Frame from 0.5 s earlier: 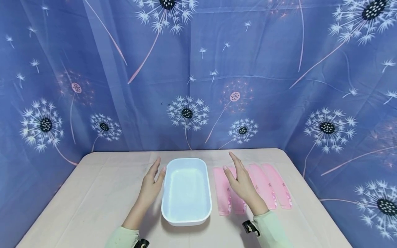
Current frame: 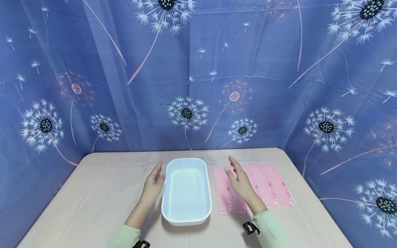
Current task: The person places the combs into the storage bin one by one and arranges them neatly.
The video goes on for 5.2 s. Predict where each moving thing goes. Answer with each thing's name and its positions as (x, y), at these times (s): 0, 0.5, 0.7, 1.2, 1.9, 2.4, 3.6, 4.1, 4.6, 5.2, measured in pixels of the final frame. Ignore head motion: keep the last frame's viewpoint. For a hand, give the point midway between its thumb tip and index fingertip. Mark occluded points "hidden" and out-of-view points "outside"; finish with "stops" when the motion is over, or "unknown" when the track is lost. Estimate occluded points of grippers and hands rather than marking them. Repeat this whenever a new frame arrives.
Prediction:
pink plastic comb: (222, 192) (222, 192) (222, 192) (222, 192) (222, 192) (222, 192) (221, 192) (221, 191) (221, 189) (224, 183)
left hand: (164, 168) (166, 174) (166, 175) (168, 178) stops
right hand: (230, 162) (229, 166) (227, 168) (225, 172) (226, 179) (225, 182) (224, 185) (226, 182) (227, 179) (231, 174)

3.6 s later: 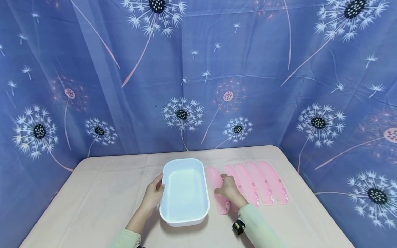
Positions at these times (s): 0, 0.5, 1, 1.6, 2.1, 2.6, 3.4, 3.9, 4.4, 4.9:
pink plastic comb: (218, 191) (218, 190) (218, 188) (220, 181) (218, 178) (208, 180) (191, 187) (180, 191) (175, 193) (172, 191)
right hand: (221, 184) (223, 181) (224, 178) (228, 173) (225, 170) (214, 172) (197, 177) (188, 183) (183, 184) (180, 183)

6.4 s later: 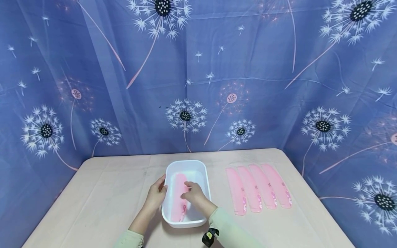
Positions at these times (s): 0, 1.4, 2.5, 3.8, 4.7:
right hand: (185, 190) (206, 164) (240, 172) (239, 183) (237, 185)

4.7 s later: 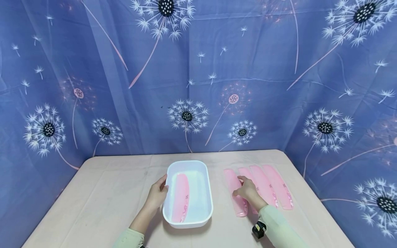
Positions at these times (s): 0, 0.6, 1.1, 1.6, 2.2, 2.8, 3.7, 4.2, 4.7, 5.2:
pink plastic comb: (236, 192) (236, 192) (232, 191) (230, 184) (224, 180) (211, 180) (193, 185) (185, 188) (180, 192) (179, 194)
right hand: (239, 186) (239, 183) (238, 181) (237, 176) (231, 172) (217, 172) (199, 176) (192, 179) (187, 182) (186, 185)

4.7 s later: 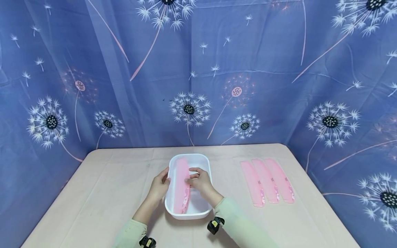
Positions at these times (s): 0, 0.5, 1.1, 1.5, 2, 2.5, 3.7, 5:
right hand: (189, 176) (188, 179) (190, 181) (195, 180) (199, 171) (214, 162) (254, 165) (257, 177)

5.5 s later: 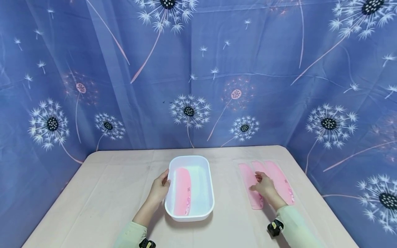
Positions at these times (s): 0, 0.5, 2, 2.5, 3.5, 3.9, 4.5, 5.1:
pink plastic comb: (251, 186) (251, 186) (245, 181) (236, 176) (216, 172) (208, 173) (198, 176) (189, 181)
right hand: (256, 181) (256, 181) (253, 175) (245, 170) (224, 166) (216, 167) (205, 169) (197, 174)

